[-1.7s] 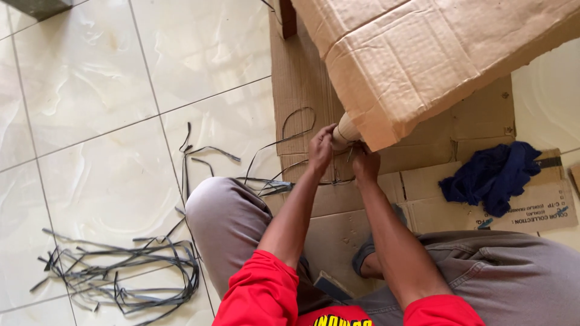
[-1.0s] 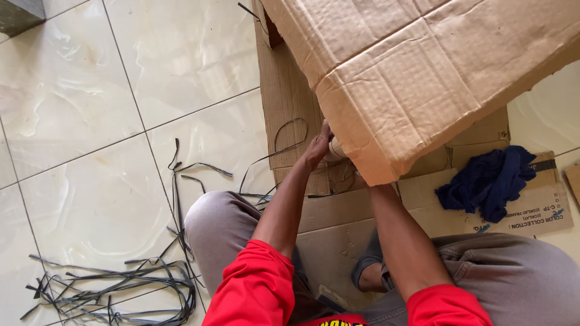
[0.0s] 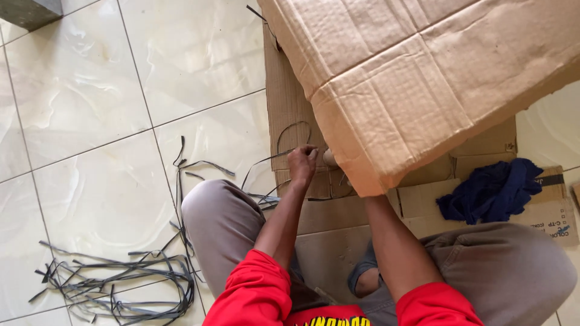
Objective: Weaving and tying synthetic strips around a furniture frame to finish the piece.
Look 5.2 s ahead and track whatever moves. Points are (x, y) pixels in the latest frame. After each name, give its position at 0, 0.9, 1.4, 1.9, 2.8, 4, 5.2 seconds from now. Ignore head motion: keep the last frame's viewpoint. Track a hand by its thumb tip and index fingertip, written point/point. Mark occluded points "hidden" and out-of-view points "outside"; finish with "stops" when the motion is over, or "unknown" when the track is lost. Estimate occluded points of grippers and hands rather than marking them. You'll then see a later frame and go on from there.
left hand: (316, 152)/(316, 149) (335, 168)/(333, 166) (342, 176)/(341, 172) (342, 179)/(342, 175) (338, 169)/(340, 165) (340, 175)/(339, 170) (336, 171)/(337, 171)
right hand: (354, 150)/(356, 148) (340, 181)/(341, 179) (340, 190)/(338, 190) (338, 169)/(342, 171) (344, 167)/(348, 170) (346, 169)/(349, 171) (345, 178)/(339, 173)

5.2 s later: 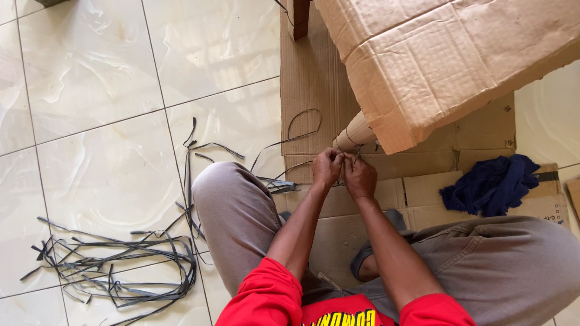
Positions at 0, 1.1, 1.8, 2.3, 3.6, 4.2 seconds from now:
left hand: (341, 155)/(341, 155) (335, 149)/(339, 153) (343, 156)/(342, 151) (339, 159)/(341, 151) (332, 145)/(333, 147) (337, 145)/(338, 147)
right hand: (349, 160)/(344, 155) (347, 156)/(347, 157) (349, 154)/(350, 153) (345, 158)/(345, 155) (354, 151)/(356, 152) (355, 153)/(356, 153)

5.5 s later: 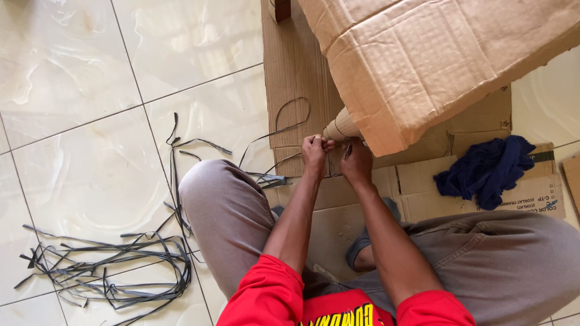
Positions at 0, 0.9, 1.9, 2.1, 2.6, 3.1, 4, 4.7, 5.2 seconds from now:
left hand: (318, 136)/(318, 136) (328, 142)/(330, 144) (333, 144)/(334, 145) stops

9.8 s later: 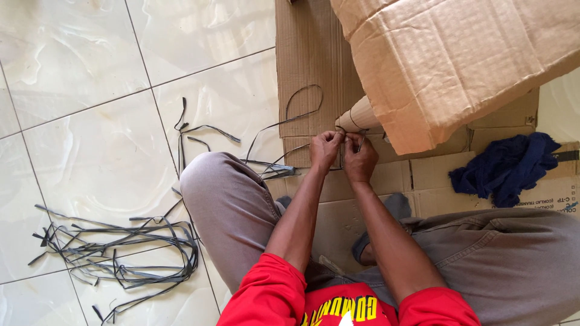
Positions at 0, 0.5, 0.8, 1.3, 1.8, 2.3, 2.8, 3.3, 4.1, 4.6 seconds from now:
thin black synthetic strip: (343, 138) (342, 137) (342, 137) (344, 139) (344, 137) (345, 137) (348, 137) (349, 137) (362, 153) (362, 153)
left hand: (341, 135)/(341, 139) (339, 133)/(342, 138) (338, 136)/(339, 137) (343, 142)/(341, 137) (341, 138)/(341, 135) (340, 136)/(339, 135) (335, 133)/(335, 132) (335, 132)/(335, 131) (330, 109)/(331, 104) (348, 101)/(350, 84)
right hand: (348, 140)/(348, 137) (346, 141)/(345, 136) (347, 141)/(346, 136) (349, 140)/(349, 137) (347, 139)/(347, 137) (353, 140)/(352, 138) (359, 131)/(364, 133) (362, 140)/(367, 137) (414, 126)/(415, 129) (551, 92)/(539, 57)

